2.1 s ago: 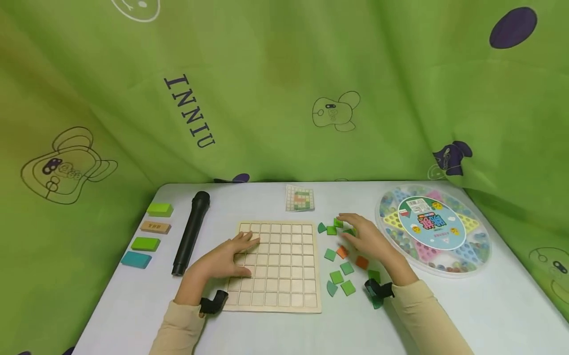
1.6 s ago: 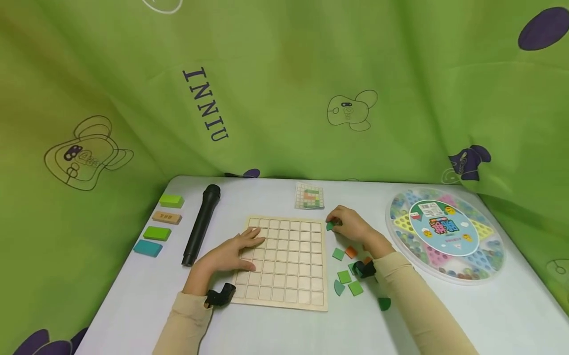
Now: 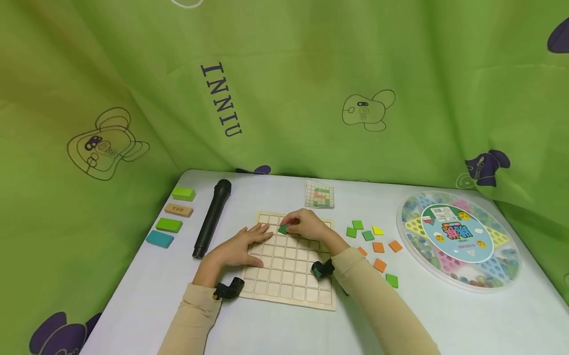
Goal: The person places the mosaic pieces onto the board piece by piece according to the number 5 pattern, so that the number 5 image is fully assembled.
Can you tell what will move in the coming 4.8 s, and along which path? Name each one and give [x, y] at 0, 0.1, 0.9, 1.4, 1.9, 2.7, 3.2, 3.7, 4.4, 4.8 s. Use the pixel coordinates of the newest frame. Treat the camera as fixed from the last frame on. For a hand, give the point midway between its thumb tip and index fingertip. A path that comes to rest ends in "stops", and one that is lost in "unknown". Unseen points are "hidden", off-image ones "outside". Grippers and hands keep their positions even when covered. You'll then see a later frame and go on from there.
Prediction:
orange square tile: [378, 247] [378, 247] [378, 247] [378, 247] [378, 247] [380, 245] [367, 239] [302, 233] [282, 239] [281, 239]
right hand: [282, 228] [282, 229] [282, 229] [301, 226] [378, 241] [382, 246] [368, 240] [303, 235] [280, 240] [286, 240]

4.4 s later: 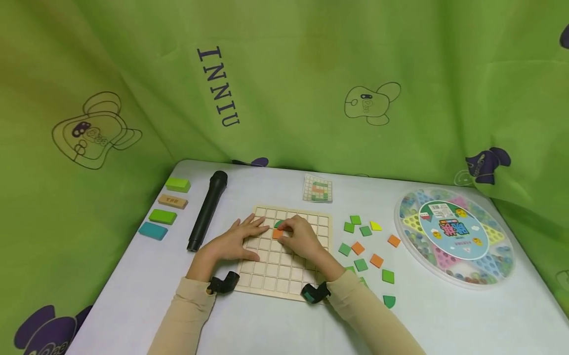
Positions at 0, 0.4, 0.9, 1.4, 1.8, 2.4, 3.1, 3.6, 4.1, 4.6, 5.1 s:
orange square tile: [357, 248] [357, 248] [358, 247] [358, 247] [357, 242] [288, 243] [276, 244] stops
orange square tile: [376, 260] [376, 260] [376, 260] [376, 260] [376, 260] [376, 260] [376, 260] [376, 260] [376, 260] [377, 259] [362, 252]
right hand: [276, 235] [283, 235] [344, 239] [359, 249] [357, 244] [290, 245] [275, 246] [298, 242] [364, 251] [378, 261] [361, 254]

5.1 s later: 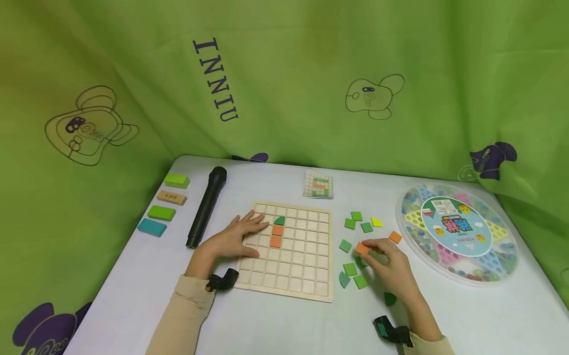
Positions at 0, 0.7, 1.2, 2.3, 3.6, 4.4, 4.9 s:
orange square tile: [363, 249] [290, 244] stops
orange square tile: [396, 237] [396, 237] [396, 237] [396, 237] [353, 237] [300, 245] [299, 246]
right hand: [362, 252] [289, 246] [284, 245] [389, 232] [354, 238] [299, 247] [301, 245]

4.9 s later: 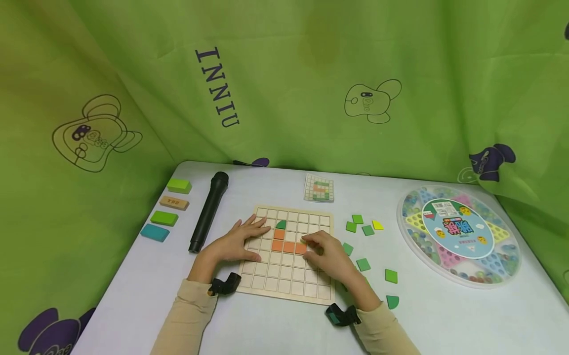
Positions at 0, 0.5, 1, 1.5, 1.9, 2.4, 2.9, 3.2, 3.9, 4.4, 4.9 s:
light green square tile: [351, 227] [351, 227] [351, 228] [345, 228] [314, 224] [292, 225] stops
light green square tile: [357, 219] [357, 219] [357, 219] [357, 219] [357, 219] [357, 219] [357, 219] [357, 219] [357, 218] [358, 218] [337, 219]
right hand: [303, 247] [350, 227] [352, 229] [344, 229] [312, 225] [290, 227] [289, 226] [309, 217] [360, 217] [360, 219] [338, 219]

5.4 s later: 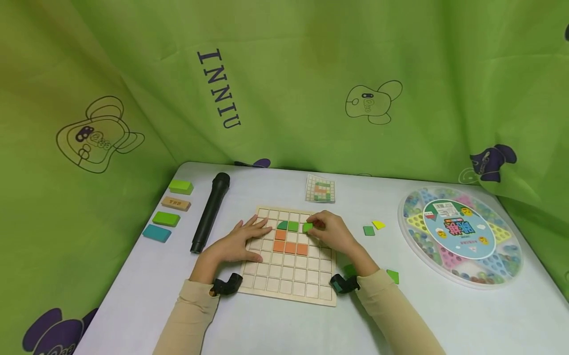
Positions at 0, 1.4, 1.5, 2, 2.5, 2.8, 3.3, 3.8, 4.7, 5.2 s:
dark green square tile: [368, 231] [368, 229] [368, 230] [363, 228] [329, 228] [318, 229] stops
yellow quarter-circle tile: [378, 225] [378, 225] [378, 225] [378, 225] [378, 225] [378, 225] [378, 225] [373, 226] [364, 229] [321, 246]
dark green quarter-circle tile: [347, 283] [347, 283] [347, 283] [347, 283] [347, 283] [340, 277] stops
right hand: [307, 228] [368, 226] [371, 228] [366, 229] [329, 228] [317, 229] [316, 228] [364, 218] [365, 229] [321, 246]

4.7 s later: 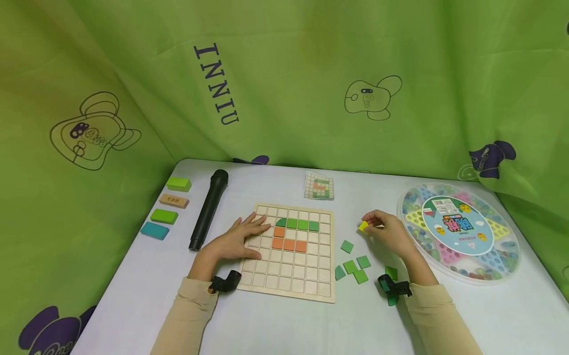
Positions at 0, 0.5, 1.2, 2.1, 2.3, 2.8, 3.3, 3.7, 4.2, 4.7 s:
yellow quarter-circle tile: [363, 226] [320, 244] [311, 247] stops
dark green square tile: [347, 247] hidden hidden [347, 246] [347, 246] [325, 255] [312, 260] stops
right hand: [364, 226] [320, 243] [309, 247] [347, 245] [348, 247] [326, 257] [312, 262] [313, 262] [354, 255] [363, 261]

